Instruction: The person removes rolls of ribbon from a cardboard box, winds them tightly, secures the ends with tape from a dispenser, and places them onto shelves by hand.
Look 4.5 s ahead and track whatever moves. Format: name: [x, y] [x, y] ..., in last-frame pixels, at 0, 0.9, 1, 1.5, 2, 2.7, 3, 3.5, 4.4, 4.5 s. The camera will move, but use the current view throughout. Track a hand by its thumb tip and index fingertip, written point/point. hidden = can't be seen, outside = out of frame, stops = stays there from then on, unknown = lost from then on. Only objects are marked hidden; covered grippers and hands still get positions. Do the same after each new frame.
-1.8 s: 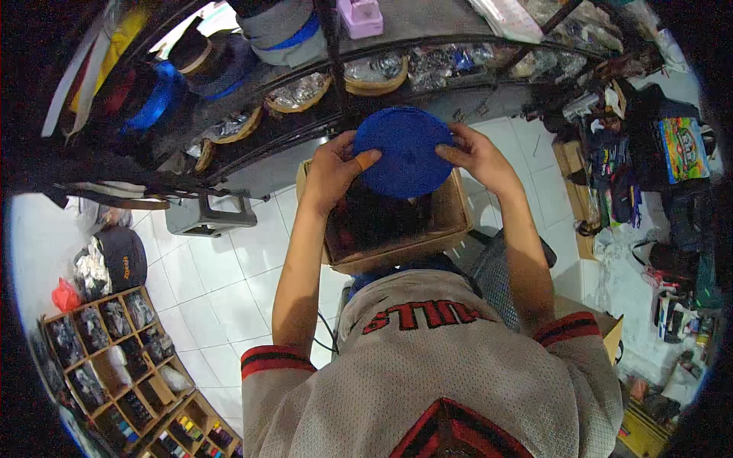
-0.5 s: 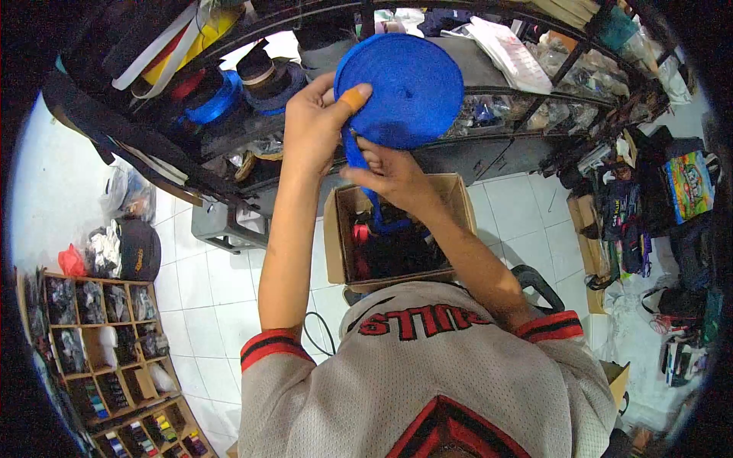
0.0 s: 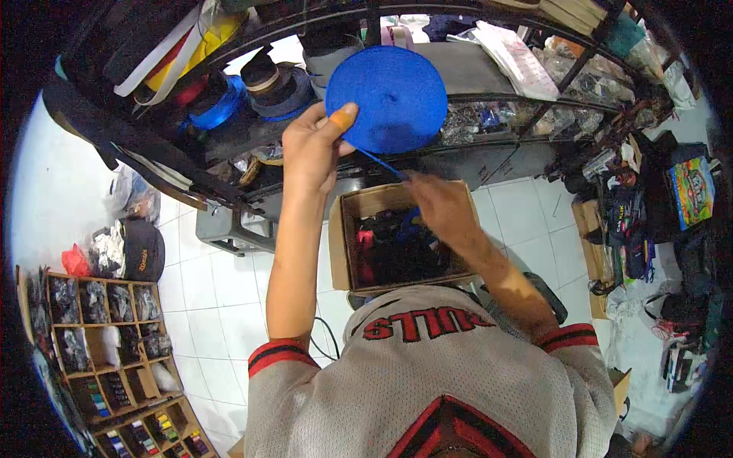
large blue ribbon roll: [386, 100] [401, 187] [404, 193] [390, 188] [429, 95] [437, 80] [430, 127] [428, 167] [384, 201] [380, 197]
left hand: [353, 107]/[351, 104] [398, 207]/[395, 150] [409, 210]/[406, 168] [405, 177]/[398, 154] [358, 57]/[369, 48] [391, 70]/[379, 59] [408, 102]/[395, 87] [403, 144]/[392, 128] [391, 178]/[377, 148] [382, 177]/[371, 148]
right hand: [408, 190]/[409, 173] [416, 175]/[415, 174] [415, 189]/[412, 191] [462, 169]/[454, 151] [485, 112]/[489, 78] [503, 76]/[499, 50] [476, 102]/[465, 78] [457, 137]/[451, 118] [400, 161]/[396, 144] [395, 164]/[392, 143]

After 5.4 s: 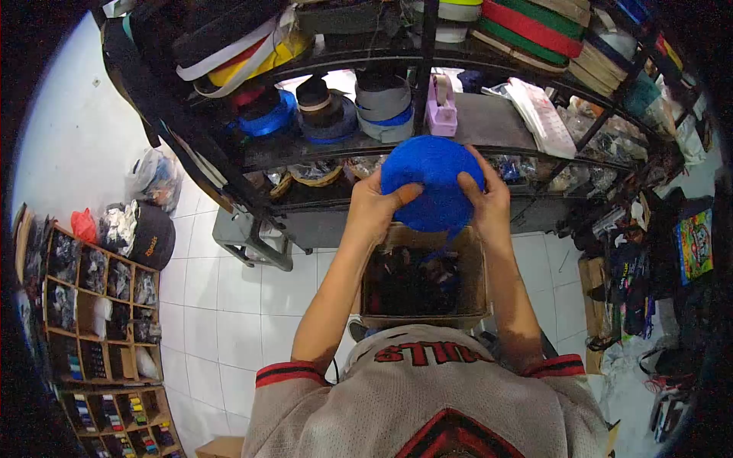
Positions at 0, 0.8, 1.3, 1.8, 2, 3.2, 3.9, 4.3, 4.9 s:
large blue ribbon roll: [432, 184] [419, 172] [386, 175] [432, 160] [427, 211] [410, 169] [401, 166] [378, 191] [407, 143]
left hand: [419, 187]/[413, 168] [402, 156]/[389, 134] [361, 167]/[347, 135] [387, 153]/[386, 138] [421, 175]/[418, 161] [368, 122]/[370, 115] [404, 141]/[393, 117] [384, 176]/[373, 148] [378, 96]/[365, 90]
right hand: [458, 174]/[466, 149] [459, 174]/[478, 144] [474, 191]/[473, 166] [474, 173]/[485, 139] [453, 193]/[448, 162] [561, 180]/[556, 155] [424, 182]/[427, 134] [449, 175]/[455, 146] [453, 171]/[466, 140]

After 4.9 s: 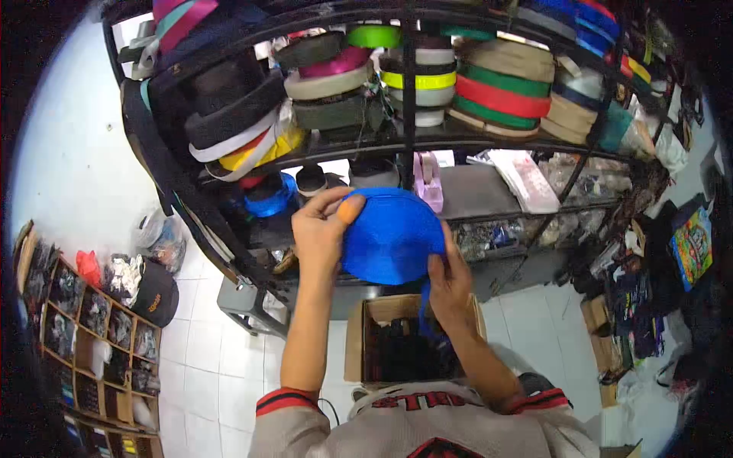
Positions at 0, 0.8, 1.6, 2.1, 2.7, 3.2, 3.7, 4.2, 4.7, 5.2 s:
large blue ribbon roll: [388, 236] [422, 240] [445, 155] [442, 201] [421, 234] [429, 205] [438, 152] [503, 65] outside hidden
left hand: [361, 199]/[352, 191] [396, 203]/[392, 197] [384, 138]/[403, 134] [438, 152]/[432, 146] [424, 197]/[417, 184] [395, 165]/[393, 153] [371, 141]/[395, 136] [478, 60]/[451, 52] outside outside
right hand: [429, 255]/[441, 225] [461, 224]/[460, 203] [491, 176]/[507, 151] [484, 187]/[480, 153] [491, 235]/[484, 206] [492, 198]/[481, 177] [477, 196]/[507, 162] [469, 131]/[582, 93] outside unknown

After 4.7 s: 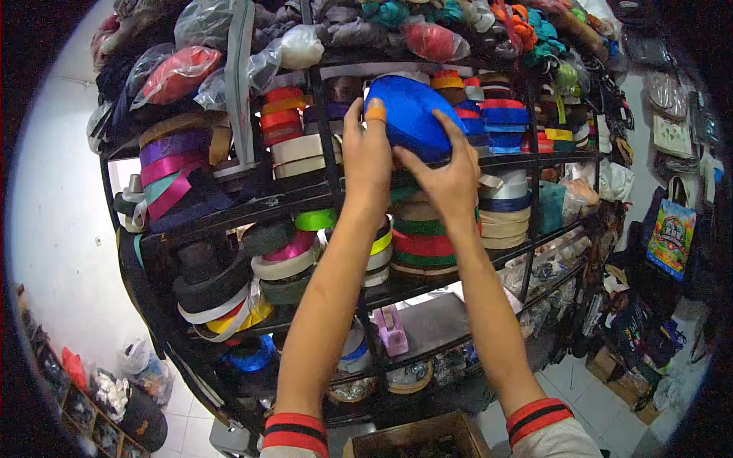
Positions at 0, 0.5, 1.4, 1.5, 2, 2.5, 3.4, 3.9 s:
large blue ribbon roll: [413, 117] [410, 63] [408, 65] [411, 62] [417, 63] [407, 67] [401, 64] [396, 65]
left hand: [378, 102]/[367, 104] [365, 88]/[347, 81] [387, 98]/[381, 95] [387, 96]/[383, 93] [391, 85]/[383, 80] [388, 87]/[365, 72] [392, 86]/[369, 67] [395, 87]/[380, 75]
right hand: [400, 155]/[441, 113] [408, 74]/[432, 56] [405, 76]/[428, 59] [411, 75]/[428, 60] [419, 75]/[437, 60] [392, 75]/[457, 62] [400, 66]/[419, 73] [401, 65]/[410, 68]

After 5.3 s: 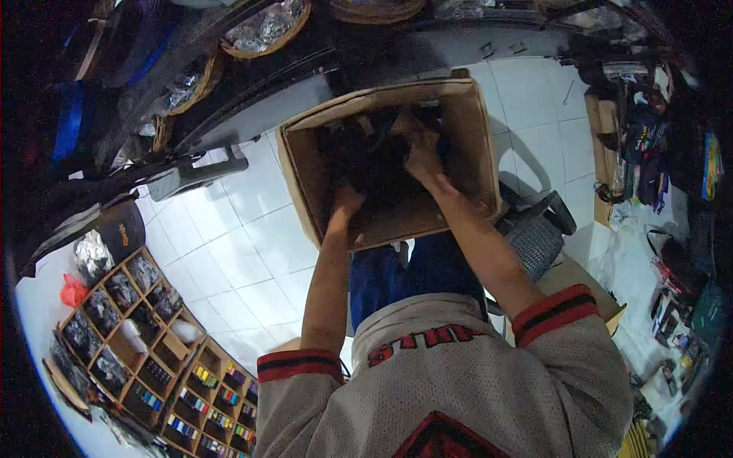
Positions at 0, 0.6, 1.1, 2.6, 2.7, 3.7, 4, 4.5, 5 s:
small tan ribbon roll: [404, 124] [404, 124] [403, 126] [458, 150] [465, 175] outside [163, 426] [78, 290] hidden
left hand: [363, 190]/[343, 176] [364, 189]/[350, 181] [359, 185]/[348, 180] [472, 243]/[450, 141] [432, 300]/[416, 167] [219, 451]/[130, 377] [188, 371]/[130, 295] [83, 382]/[43, 311] unknown
right hand: [404, 147]/[410, 136] [426, 143]/[426, 131] [420, 127]/[413, 113] [488, 213]/[506, 109] [525, 275]/[549, 121] unknown

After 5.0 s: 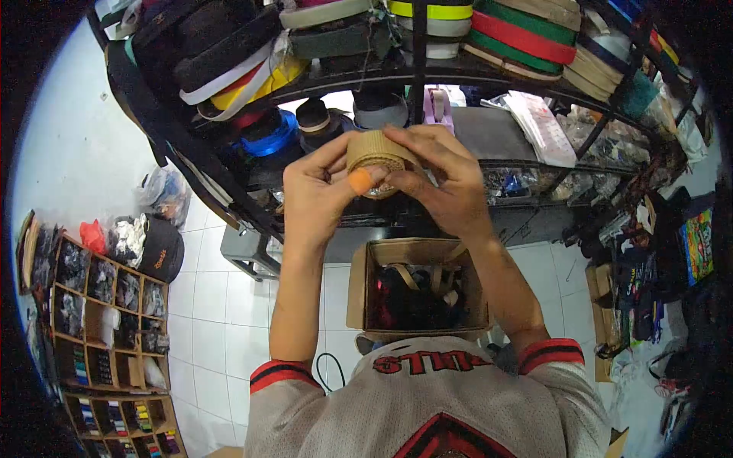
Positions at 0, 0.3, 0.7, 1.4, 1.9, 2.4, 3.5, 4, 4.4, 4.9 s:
small tan ribbon roll: [379, 164] [382, 172] [400, 192] [418, 168] [446, 198] [446, 190] [440, 190] [452, 193] [452, 193] [450, 201]
left hand: [380, 171]/[363, 134] [386, 179]/[375, 148] [390, 209]/[386, 178] [387, 160]/[408, 141] [440, 202]/[430, 168] [443, 194]/[435, 163] [434, 193]/[426, 157] [441, 201]/[437, 168] [443, 197]/[438, 162] [449, 206]/[439, 164]
right hand: [389, 182]/[389, 129] [397, 183]/[393, 145] [416, 197]/[409, 163] [410, 189]/[430, 135] [451, 215]/[455, 144] [470, 195]/[452, 152] [449, 205]/[461, 136] [464, 211]/[465, 158] [467, 204]/[460, 157] [470, 211]/[459, 172]

